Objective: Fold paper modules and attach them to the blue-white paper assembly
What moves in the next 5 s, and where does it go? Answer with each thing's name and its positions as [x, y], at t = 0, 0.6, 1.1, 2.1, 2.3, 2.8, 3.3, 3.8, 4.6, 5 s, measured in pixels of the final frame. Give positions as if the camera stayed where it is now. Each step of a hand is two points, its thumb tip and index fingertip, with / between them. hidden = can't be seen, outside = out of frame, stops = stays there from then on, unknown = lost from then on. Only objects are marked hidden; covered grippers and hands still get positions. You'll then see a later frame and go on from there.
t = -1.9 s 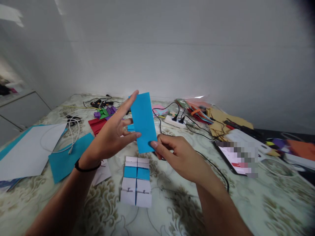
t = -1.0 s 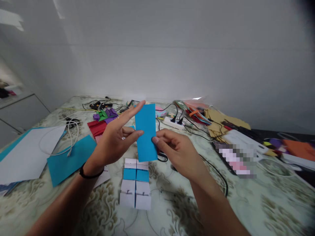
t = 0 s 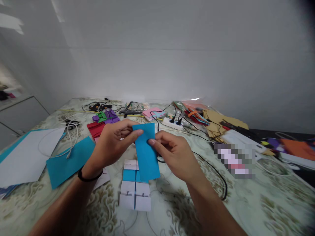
blue paper sheet with a center fold: [146, 151] [146, 158] [148, 165] [127, 145] [108, 131] [127, 136] [137, 139] [131, 140] [128, 139] [143, 153]
left hand: [143, 132]/[143, 128] [145, 135]/[144, 137] [146, 137]/[146, 140] [116, 117]/[119, 118] [94, 108]/[95, 106] [118, 111]/[114, 106] [146, 129]/[150, 124] [142, 122]/[149, 125] [141, 124]/[147, 127] [152, 133]/[152, 137]
right hand: [147, 139]/[152, 148] [148, 139]/[152, 148] [150, 138]/[151, 143] [138, 150]/[138, 155] [138, 154]/[139, 160] [138, 145]/[142, 152] [142, 140]/[144, 152] [133, 152]/[144, 170] [139, 157]/[147, 162] [145, 149]/[162, 163]

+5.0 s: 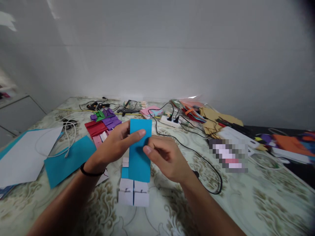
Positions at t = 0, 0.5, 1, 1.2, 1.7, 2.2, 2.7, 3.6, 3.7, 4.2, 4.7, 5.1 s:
blue paper sheet with a center fold: [140, 150] [150, 167] [149, 164] [148, 163] [140, 153] [122, 136] [131, 155] [159, 121] [160, 123] [165, 129] [150, 124] [137, 109]
left hand: [149, 130]/[149, 134] [152, 149]/[138, 155] [148, 137]/[143, 147] [147, 137]/[144, 145] [138, 127]/[135, 134] [112, 112]/[111, 118] [135, 131]/[125, 142] [148, 144]/[140, 146] [148, 145]/[140, 146] [151, 142]/[139, 152] [136, 134]/[126, 147] [121, 124]/[114, 140]
right hand: [142, 145]/[159, 159] [147, 144]/[164, 159] [147, 146]/[168, 160] [145, 147]/[167, 160] [142, 148]/[165, 161] [141, 150]/[162, 162] [139, 157]/[159, 167] [166, 128]/[158, 143] [161, 131]/[157, 148] [145, 143]/[151, 161] [159, 133]/[173, 153] [175, 128]/[182, 148]

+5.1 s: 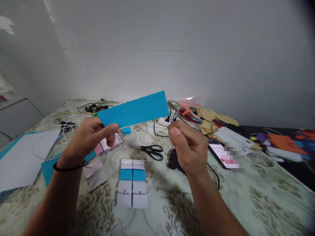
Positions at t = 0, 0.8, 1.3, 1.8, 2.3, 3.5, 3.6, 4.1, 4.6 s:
blue paper sheet with a center fold: [134, 111] [165, 139] [158, 139] [136, 131] [133, 145] [137, 155] [139, 161] [136, 168] [133, 179]
left hand: [118, 126]/[112, 142] [140, 149]/[131, 159] [135, 151]/[123, 162] [118, 144]/[107, 155] [122, 146]/[117, 157] [130, 134]/[118, 150] [134, 139]/[121, 155] [141, 153]/[133, 163] [117, 178]/[123, 165]
right hand: [170, 129]/[178, 148] [138, 159]/[152, 174] [138, 159]/[154, 174] [153, 147]/[173, 162] [155, 134]/[151, 132] [140, 145]/[151, 157] [141, 145]/[149, 155] [143, 156]/[152, 165] [165, 188]/[164, 183]

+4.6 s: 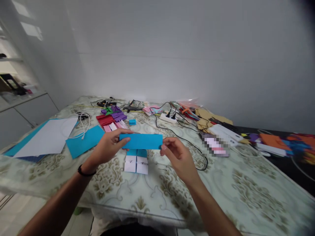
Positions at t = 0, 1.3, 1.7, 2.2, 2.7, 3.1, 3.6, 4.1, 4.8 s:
blue paper sheet with a center fold: [141, 142] [143, 173] [144, 170] [135, 157] [135, 165] [136, 172] [139, 163] [137, 169] [136, 170]
left hand: [130, 140]/[133, 135] [143, 165]/[138, 173] [140, 155]/[134, 165] [130, 143]/[127, 151] [135, 151]/[130, 158] [142, 161]/[138, 164] [143, 162]/[142, 163] [141, 172]/[148, 154] [141, 174]/[149, 153]
right hand: [162, 145]/[162, 145] [145, 172]/[155, 172] [143, 169]/[155, 171] [145, 165]/[157, 171] [148, 158]/[159, 167] [141, 172]/[150, 176] [143, 163]/[148, 171] [146, 160]/[151, 168] [148, 158]/[153, 167]

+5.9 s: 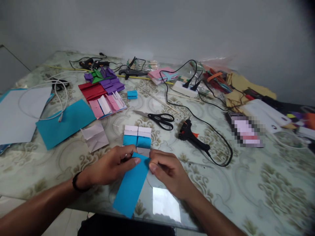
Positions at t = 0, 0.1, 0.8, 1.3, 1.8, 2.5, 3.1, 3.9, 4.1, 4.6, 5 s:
blue paper sheet with a center fold: [132, 184] [132, 184] [133, 181] [134, 184] [138, 181] [138, 179] [138, 174] [138, 167] [138, 163] [141, 157] [140, 152]
left hand: [141, 159]/[133, 166] [140, 159]/[134, 165] [139, 157]/[131, 164] [141, 162]/[133, 168] [141, 166]/[132, 174] [140, 165]/[130, 173] [141, 166]/[133, 175] [139, 164]/[128, 172] [139, 164]/[128, 172] [140, 172]/[131, 178] [142, 167]/[134, 180]
right hand: [148, 163]/[157, 177] [147, 164]/[156, 178] [145, 168]/[157, 181] [145, 171]/[158, 181] [146, 174]/[160, 183] [144, 174]/[158, 185] [144, 174]/[159, 184] [142, 176]/[158, 185] [142, 178]/[157, 188] [143, 177]/[157, 188] [145, 180]/[155, 189]

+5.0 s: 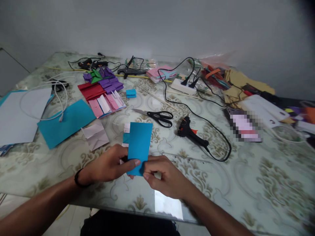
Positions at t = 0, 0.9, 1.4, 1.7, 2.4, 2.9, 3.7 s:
blue paper sheet with a center fold: [140, 149] [136, 144] [138, 153] [134, 145] [136, 145] [136, 147] [136, 160]
left hand: [141, 162]/[135, 175] [140, 156]/[135, 170] [130, 158]/[143, 140] [135, 153]/[141, 137] [139, 154]/[140, 141] [136, 150]/[139, 138] [136, 148]/[138, 143]
right hand: [145, 175]/[155, 184] [147, 176]/[156, 183] [154, 183]/[165, 184] [146, 168]/[160, 176] [143, 160]/[146, 159] [149, 152]/[150, 157] [144, 165]/[131, 160]

